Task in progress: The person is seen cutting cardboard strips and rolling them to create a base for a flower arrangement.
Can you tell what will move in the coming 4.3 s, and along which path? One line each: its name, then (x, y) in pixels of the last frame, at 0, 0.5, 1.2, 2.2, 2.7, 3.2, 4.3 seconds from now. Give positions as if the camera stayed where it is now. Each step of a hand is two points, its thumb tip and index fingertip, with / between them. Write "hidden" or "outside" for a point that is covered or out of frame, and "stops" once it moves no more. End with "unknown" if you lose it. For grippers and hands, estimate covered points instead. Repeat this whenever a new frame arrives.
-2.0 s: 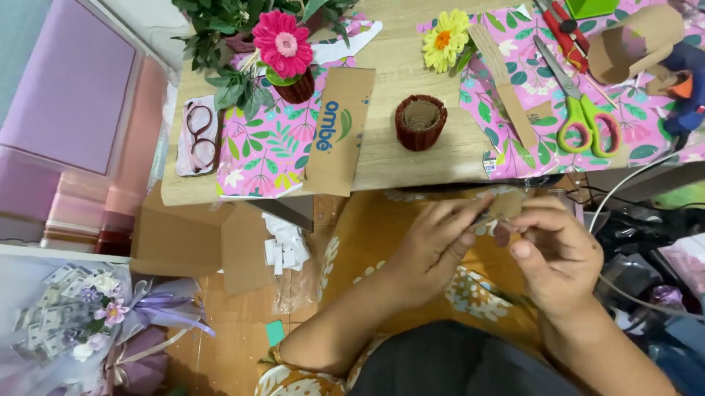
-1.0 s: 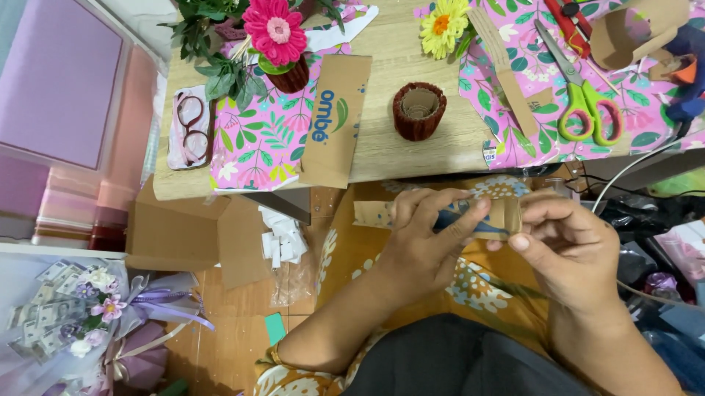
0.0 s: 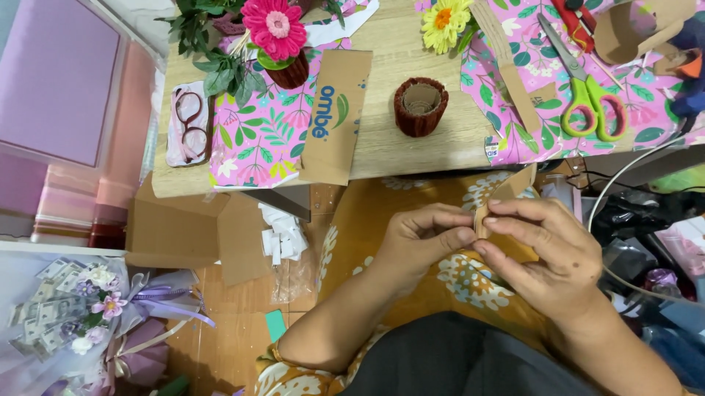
cardboard strip with blue print: (501, 196) (499, 194) (431, 209) (426, 212) (417, 212) (434, 210) (469, 209)
left hand: (466, 238)/(471, 224) (469, 241)/(473, 234) (489, 259)/(485, 249) (491, 259)/(490, 249) (487, 254)/(487, 246) (486, 254)/(485, 244) (486, 254)/(473, 252)
right hand: (477, 244)/(491, 221) (485, 254)/(494, 228) (500, 267)/(502, 247) (507, 253)/(508, 247) (504, 245)/(497, 239) (504, 258)/(500, 247) (500, 258)/(496, 258)

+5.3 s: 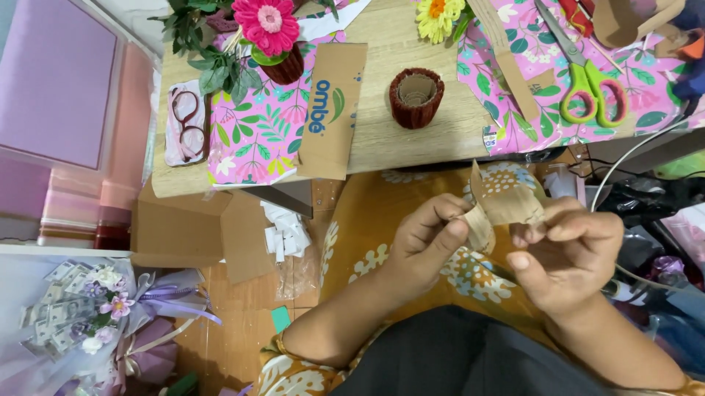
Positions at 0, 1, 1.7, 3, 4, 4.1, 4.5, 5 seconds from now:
cardboard strip with blue print: (485, 205) (552, 133) (471, 137) (491, 150) (501, 145) (485, 144) (526, 136) (572, 144)
left hand: (460, 229)/(464, 227) (489, 251)/(486, 243) (481, 233)/(475, 229) (484, 240)/(475, 221) (476, 245)/(474, 230) (477, 244)/(479, 234) (474, 246)/(475, 233) (473, 248)/(455, 193)
right hand: (519, 256)/(565, 231) (505, 248)/(515, 234) (499, 240)/(500, 223) (500, 237)/(506, 230) (510, 239)/(516, 233) (514, 239)/(510, 229) (511, 240)/(506, 224) (495, 241)/(495, 235)

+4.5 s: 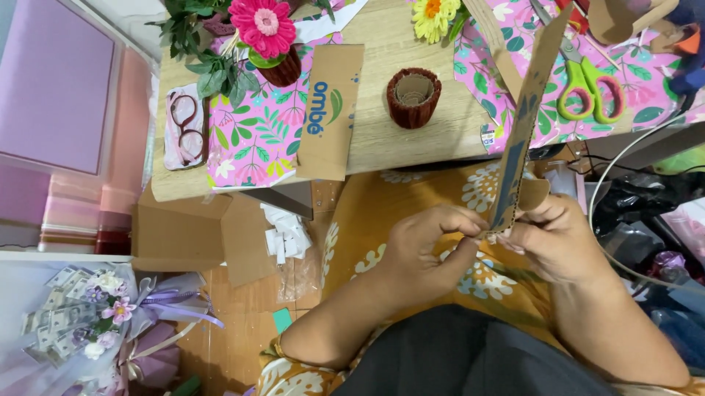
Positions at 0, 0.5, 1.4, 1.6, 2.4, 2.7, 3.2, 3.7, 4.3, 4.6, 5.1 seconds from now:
cardboard strip with blue print: (522, 132) (568, 139) (486, 140) (481, 152) (526, 115) (487, 112) (529, 130) (546, 127) (521, 114) (516, 133) (521, 188)
left hand: (472, 243)/(472, 230) (470, 245)/(452, 190) (462, 233)/(470, 185) (478, 229)/(472, 187) (476, 226)/(479, 216) (481, 232)/(482, 216) (482, 236)/(483, 226) (476, 227)/(465, 214) (485, 238)/(471, 229) (469, 234)/(447, 212) (471, 232)/(449, 202)
right hand: (509, 237)/(504, 220) (493, 237)/(493, 232) (490, 229)/(488, 223) (493, 231)/(492, 225) (489, 226)/(508, 198) (492, 236)/(506, 202) (501, 225)/(512, 221) (504, 219)/(515, 213) (509, 227)/(519, 220) (505, 231)/(525, 219) (502, 226)/(514, 237)

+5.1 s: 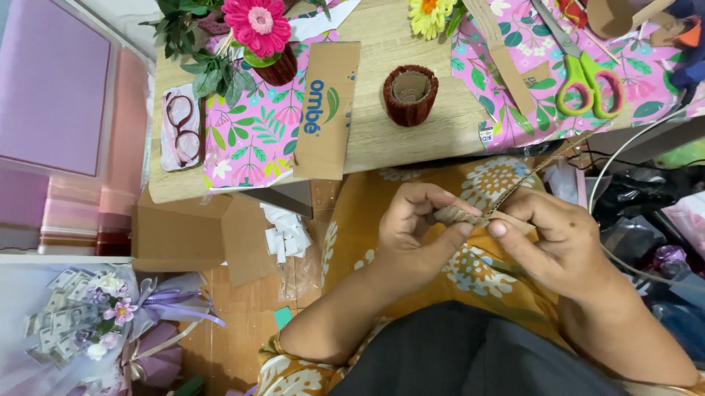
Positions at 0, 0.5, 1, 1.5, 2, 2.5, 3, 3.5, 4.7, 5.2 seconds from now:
cardboard strip with blue print: (515, 187) (487, 204) (583, 124) (462, 106) (476, 87) (475, 93) (484, 93) (486, 110) (468, 99) (463, 99)
left hand: (466, 232)/(444, 202) (439, 208)/(416, 168) (499, 252)/(499, 212) (454, 179)/(466, 158) (471, 206)/(452, 139) (467, 204)/(452, 142) (474, 211)/(460, 146) (487, 212)/(483, 190) (489, 222)/(494, 209) (492, 225)/(498, 213)
right hand: (498, 225)/(510, 236) (479, 239)/(518, 174) (559, 178)/(539, 143) (475, 240)/(486, 207) (500, 220)/(498, 203) (497, 230)/(496, 203) (497, 222)/(497, 209) (501, 209)/(507, 194) (505, 224)/(510, 207) (507, 219)/(514, 212)

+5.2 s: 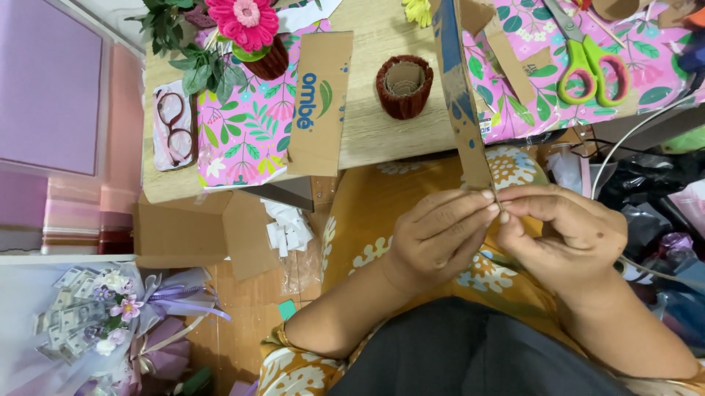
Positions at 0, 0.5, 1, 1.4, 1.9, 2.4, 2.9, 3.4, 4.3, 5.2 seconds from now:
cardboard strip with blue print: (457, 88) (509, 90) (517, 96) (520, 93) (519, 95) (519, 89) (531, 96) (543, 77) (458, 97) (382, 66)
green-handled scissors: (579, 46) (579, 46) (579, 46) (579, 46) (579, 46) (579, 46) (579, 46) (579, 46) (579, 46) (593, 40)
left hand: (489, 219)/(494, 207) (489, 223)/(484, 212) (482, 222)/(478, 213) (481, 218)/(478, 210) (485, 216)/(480, 206) (484, 213)/(481, 207) (486, 226)/(482, 219) (484, 223)/(482, 214) (468, 190)/(469, 162) (405, 152)/(407, 151)
right hand: (505, 212)/(512, 205) (496, 219)/(503, 212) (492, 231)/(502, 209) (502, 223)/(500, 208) (497, 220)/(508, 202) (507, 218)/(511, 207) (511, 232)/(521, 195) (531, 220)/(532, 171) (483, 199)/(482, 191) (591, 82)/(618, 103)

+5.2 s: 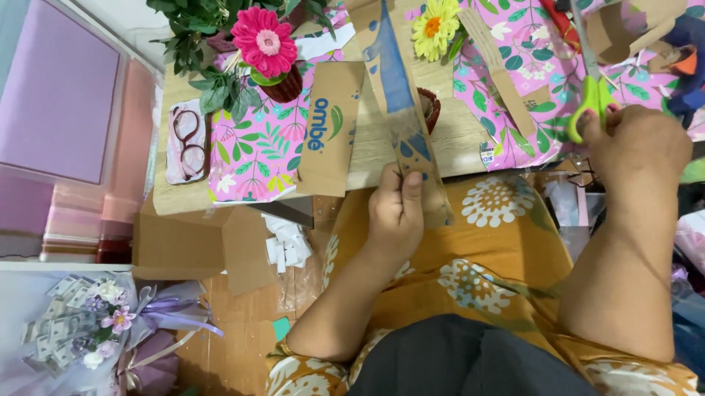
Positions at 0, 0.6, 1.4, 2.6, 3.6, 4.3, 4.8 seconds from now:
cardboard strip with blue print: (399, 99) (377, 71) (411, 79) (451, 100) (506, 132) (521, 148) (523, 163)
green-handled scissors: (593, 82) (481, 222) (461, 231) (483, 229) (522, 217) (537, 210) (545, 192)
left hand: (417, 178)/(418, 177) (392, 136)/(402, 164) (424, 144)/(427, 166) (455, 164)/(452, 192) (503, 203)/(490, 216) (505, 224)/(491, 238) (504, 235)/(492, 249)
right hand: (590, 119)/(615, 139) (476, 291)/(463, 240) (470, 304)/(448, 253) (460, 271)/(468, 258) (509, 271)/(486, 245) (504, 247)/(511, 249) (525, 243)/(525, 249)

